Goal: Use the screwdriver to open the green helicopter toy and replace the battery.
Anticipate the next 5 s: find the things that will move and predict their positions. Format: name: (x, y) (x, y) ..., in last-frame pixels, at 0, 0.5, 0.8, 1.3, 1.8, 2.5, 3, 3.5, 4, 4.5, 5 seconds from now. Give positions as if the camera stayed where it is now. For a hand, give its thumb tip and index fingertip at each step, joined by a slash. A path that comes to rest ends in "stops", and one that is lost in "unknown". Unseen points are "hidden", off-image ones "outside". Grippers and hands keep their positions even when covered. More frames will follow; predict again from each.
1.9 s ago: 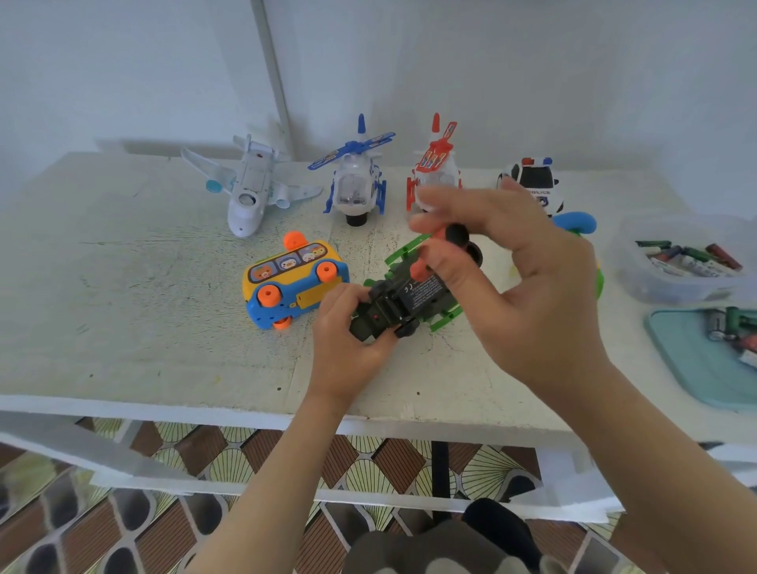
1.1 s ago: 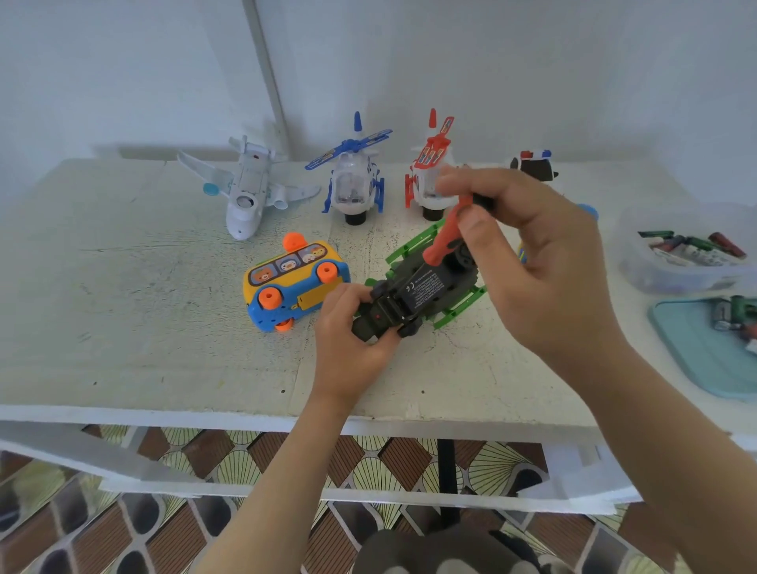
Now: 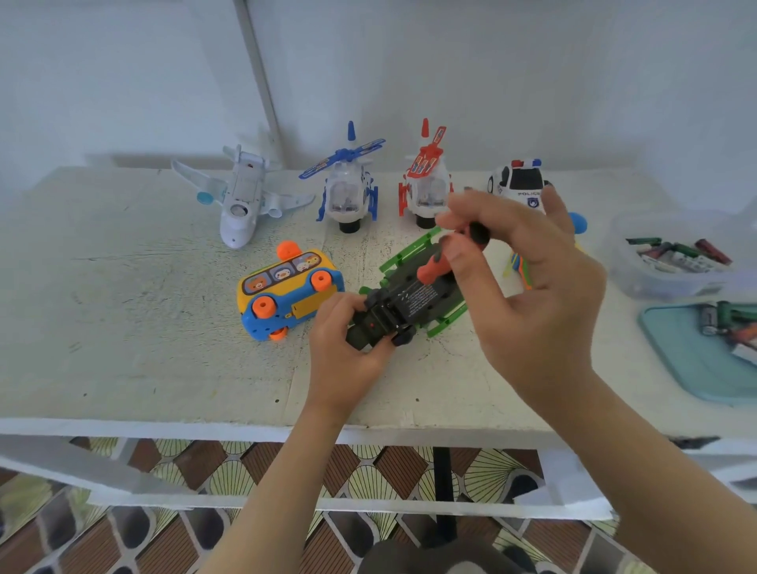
green toy helicopter: (409, 298) (412, 302) (412, 301) (407, 283) (404, 279) (416, 296) stops
red-handled screwdriver: (436, 266) (433, 276) (442, 266) (471, 317) (455, 341) (473, 280) (477, 277) (471, 278) (471, 284) stops
right hand: (453, 232)/(448, 211) (438, 235)/(435, 200) (459, 235)/(431, 206) (470, 319)/(451, 312) (444, 343)/(435, 328) (479, 291)/(511, 257) (481, 275)/(499, 237) (477, 277)/(493, 242) (473, 281)/(494, 242) (471, 285)/(485, 258) (470, 285)/(483, 258)

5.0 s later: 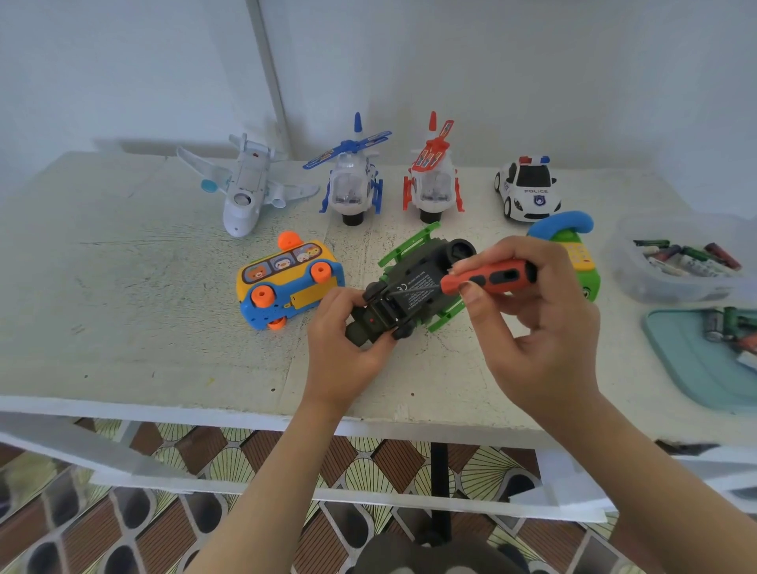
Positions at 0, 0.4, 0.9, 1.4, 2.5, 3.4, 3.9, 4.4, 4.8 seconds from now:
red-handled screwdriver: (462, 282) (468, 276) (467, 271) (444, 275) (436, 241) (427, 246) (425, 244) (424, 248) (426, 255)
right hand: (467, 280)/(481, 253) (477, 273)/(496, 243) (476, 266)/(496, 235) (448, 278)/(449, 206) (462, 201)/(456, 175) (419, 241)/(414, 201) (436, 199)/(432, 164) (428, 197)/(427, 163) (431, 212)/(423, 194)

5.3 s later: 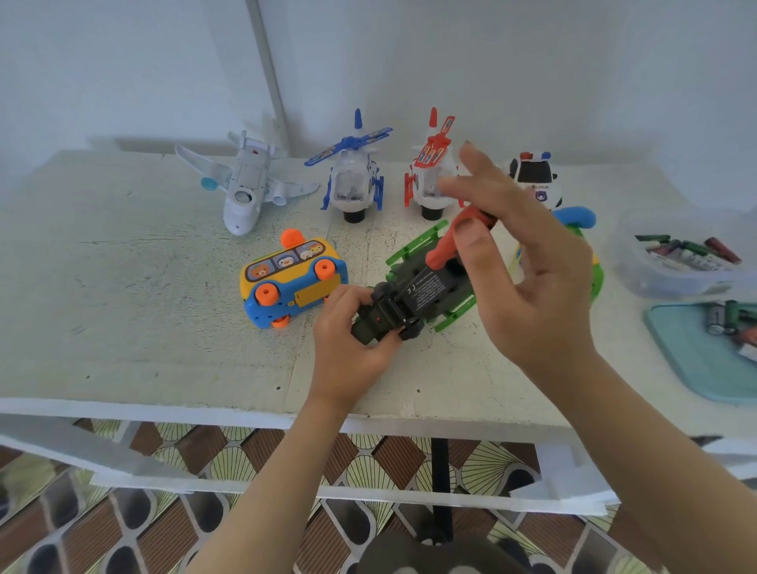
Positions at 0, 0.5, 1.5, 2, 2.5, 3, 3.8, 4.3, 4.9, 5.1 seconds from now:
green toy helicopter: (419, 286) (419, 287) (413, 275) (408, 272) (419, 284) stops
red-handled screwdriver: (446, 249) (454, 246) (475, 316) (461, 342) (488, 281) (472, 268) (457, 263) (447, 248) (433, 236) (436, 233)
left hand: (411, 322)/(384, 307) (402, 323)/(379, 306) (393, 318)/(372, 303) (390, 315)/(369, 302) (401, 322)/(378, 306) stops
right hand: (470, 214)/(453, 181) (502, 204)/(466, 177) (471, 312)/(458, 317) (453, 348)/(446, 321) (499, 276)/(514, 257) (477, 257)/(491, 242) (461, 250)/(475, 235) (455, 239)/(461, 191) (449, 191)/(444, 172) (458, 189)/(434, 178)

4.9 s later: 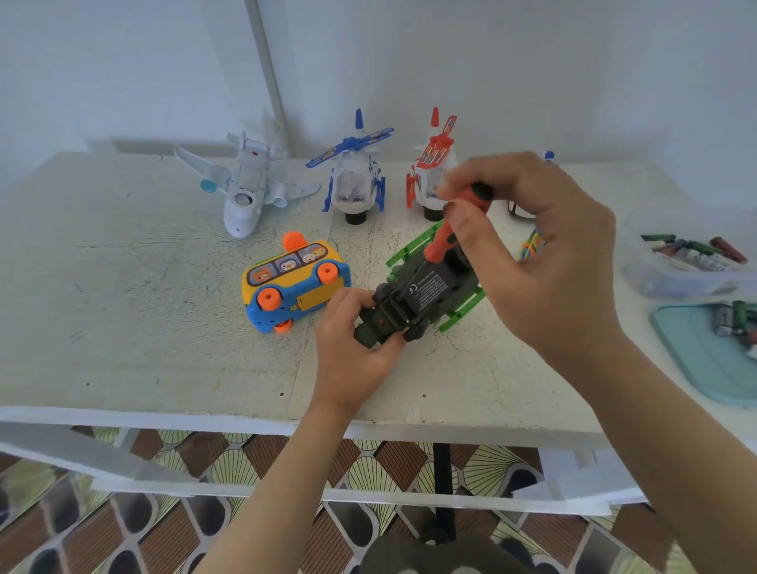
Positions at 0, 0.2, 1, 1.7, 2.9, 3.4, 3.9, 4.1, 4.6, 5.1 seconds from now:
green toy helicopter: (422, 288) (423, 288) (423, 290) (422, 289) (423, 290) (415, 280) (416, 277) (413, 274) (416, 278) (417, 283)
red-handled screwdriver: (442, 241) (445, 238) (439, 244) (434, 243) (452, 242) (478, 269) (482, 319) (471, 334) (484, 314) (496, 266)
left hand: (410, 327)/(383, 311) (412, 324)/(384, 310) (413, 328)/(385, 311) (409, 330)/(384, 313) (406, 329)/(381, 313) (397, 323)/(376, 306) (399, 319)/(374, 306) (399, 313)/(372, 303) (398, 321)/(376, 305) (400, 328)/(383, 305)
right hand: (459, 195)/(454, 175) (467, 192)/(443, 181) (445, 191)/(433, 157) (457, 189)/(429, 165) (473, 197)/(448, 159) (473, 265)/(476, 240) (474, 320)/(466, 315) (461, 334)/(448, 333) (485, 314)/(472, 304) (513, 251)/(518, 239)

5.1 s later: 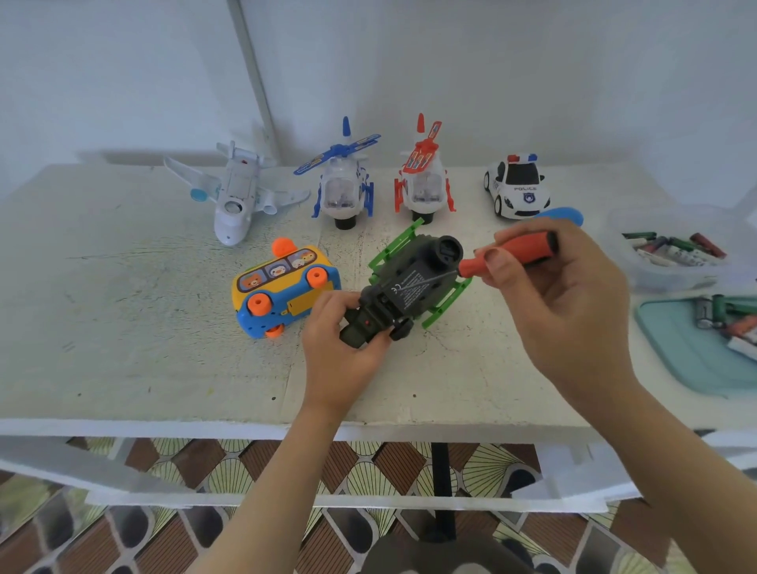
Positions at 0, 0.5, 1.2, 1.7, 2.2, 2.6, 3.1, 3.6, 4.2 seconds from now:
red-handled screwdriver: (475, 265) (448, 254) (431, 257) (429, 254) (420, 266) (426, 247) (429, 253) (431, 256) (437, 252)
right hand: (491, 250)/(496, 239) (451, 238)/(456, 229) (430, 252)/(444, 211) (438, 212)/(438, 188) (424, 224)/(415, 195) (451, 206)/(421, 203) (446, 212)/(442, 183) (445, 215)/(437, 187) (450, 208)/(452, 173)

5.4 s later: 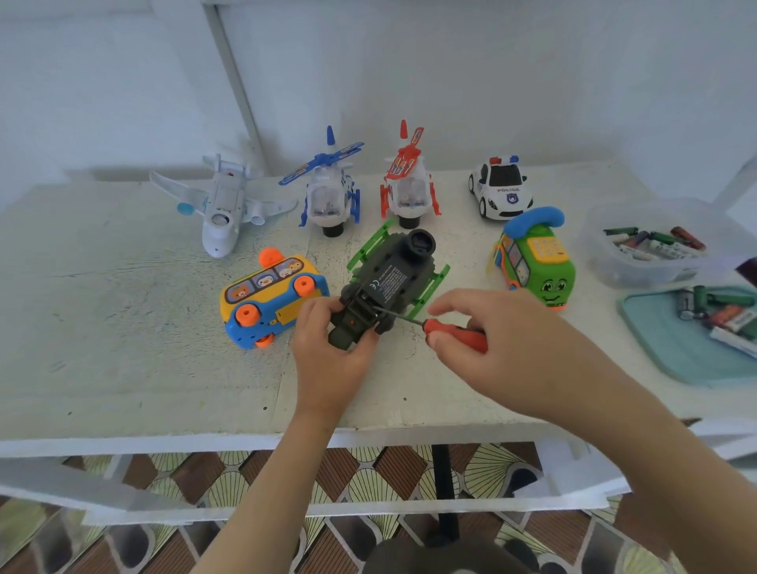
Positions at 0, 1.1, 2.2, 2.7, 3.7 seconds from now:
red-handled screwdriver: (439, 330) (456, 239) (416, 253) (398, 250) (404, 260)
right hand: (426, 325)/(425, 329) (470, 227)/(482, 211) (413, 243)/(422, 218) (392, 253)/(383, 203) (403, 264)/(403, 231)

